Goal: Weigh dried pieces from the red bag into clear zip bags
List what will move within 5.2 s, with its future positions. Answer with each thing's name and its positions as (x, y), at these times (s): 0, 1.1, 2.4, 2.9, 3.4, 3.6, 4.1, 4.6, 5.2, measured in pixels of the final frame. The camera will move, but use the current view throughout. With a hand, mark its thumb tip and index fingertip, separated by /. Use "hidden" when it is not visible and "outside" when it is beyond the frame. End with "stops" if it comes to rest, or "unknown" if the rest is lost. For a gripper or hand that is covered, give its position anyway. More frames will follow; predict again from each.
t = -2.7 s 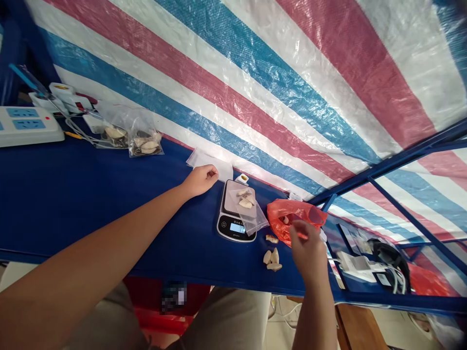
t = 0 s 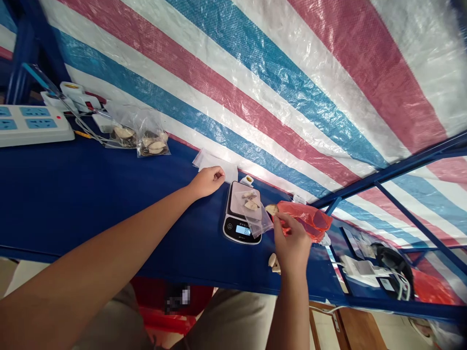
pale wedge-shaped dried piece: hidden hidden hidden hidden hidden (297, 229) (288, 231) (273, 205) (263, 205)
right hand: (278, 218)/(275, 216) (291, 235)/(287, 232) (281, 210)/(282, 211) unknown

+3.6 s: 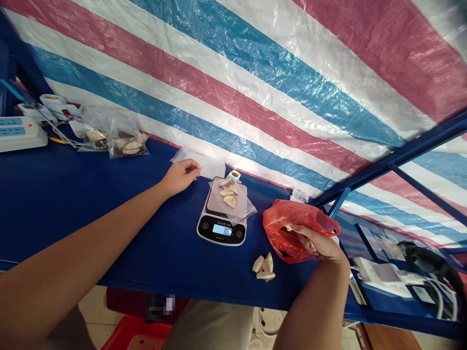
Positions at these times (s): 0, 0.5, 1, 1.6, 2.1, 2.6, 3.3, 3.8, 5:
pale wedge-shaped dried piece: (290, 227) (276, 230) (256, 201) (246, 202) (248, 202) (248, 202) (247, 199) (298, 234) hidden
right hand: (291, 224)/(309, 243) (279, 235)/(276, 239) (258, 209)/(260, 214) (249, 198)/(250, 201) (260, 189)/(261, 199) (258, 192)/(257, 200) (244, 200)/(250, 207) (298, 233)/(301, 241) (280, 194)/(281, 197)

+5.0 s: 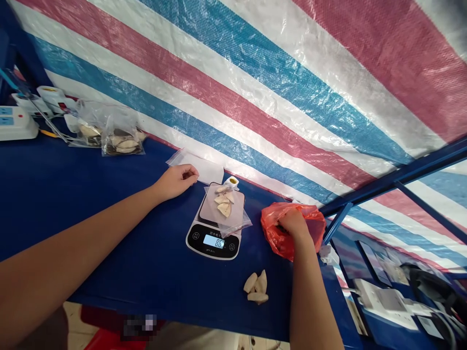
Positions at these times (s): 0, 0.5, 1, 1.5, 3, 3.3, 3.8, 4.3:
right hand: (278, 205)/(280, 207) (289, 215)/(293, 226) (242, 203)/(242, 210) (263, 206)/(261, 202) (253, 203)/(253, 202) (250, 204)/(251, 202) (248, 205)/(250, 202) (243, 207)/(248, 203)

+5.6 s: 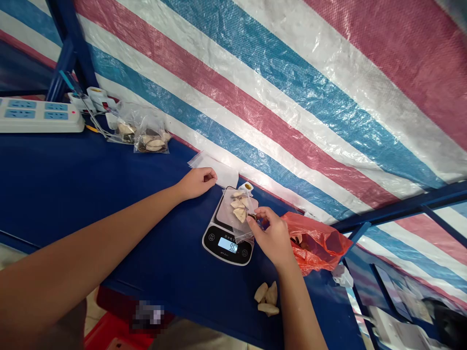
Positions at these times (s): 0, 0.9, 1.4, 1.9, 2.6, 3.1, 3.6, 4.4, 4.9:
small dark dried sliver: (252, 216) (257, 235) hidden hidden hidden hidden hidden hidden hidden
left hand: (216, 182)/(215, 183) (225, 181)/(224, 181) (233, 190)/(232, 190) (216, 174)/(215, 173) (217, 172)/(206, 163) (211, 174)/(196, 177) (212, 175)/(196, 179) (207, 169)/(189, 171) (209, 167)/(189, 171)
right hand: (250, 218)/(253, 214) (258, 238)/(258, 236) (262, 218)/(258, 216) (278, 215)/(273, 216) (291, 208)/(310, 232) (284, 209)/(299, 230) (287, 208)/(292, 218) (316, 214)/(290, 211) (315, 213)/(289, 209)

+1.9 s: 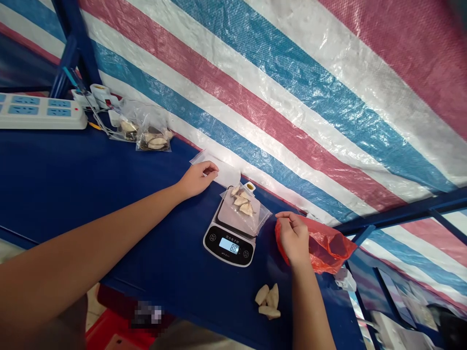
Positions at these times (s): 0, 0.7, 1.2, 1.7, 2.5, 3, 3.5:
left hand: (218, 173)/(217, 173) (219, 171)/(208, 162) (213, 173)/(197, 176) (214, 174)/(198, 178) (209, 168)/(190, 169) (211, 166)/(191, 170) (203, 151)/(196, 172)
right hand: (281, 216)/(276, 217) (294, 209)/(313, 234) (287, 211)/(302, 232) (290, 209)/(295, 219) (320, 216)/(292, 212) stops

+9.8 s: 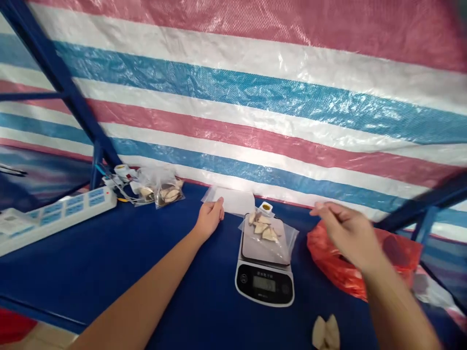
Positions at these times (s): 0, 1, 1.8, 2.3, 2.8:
clear zip bag with dried pieces: (269, 234) (282, 228) (147, 194) stops
left hand: (224, 196)/(221, 217) (231, 203)/(225, 216) unknown
right hand: (318, 209)/(313, 218) (293, 214)/(292, 213) (143, 168)/(139, 166) (281, 275)/(286, 258) (322, 313)/(327, 314)

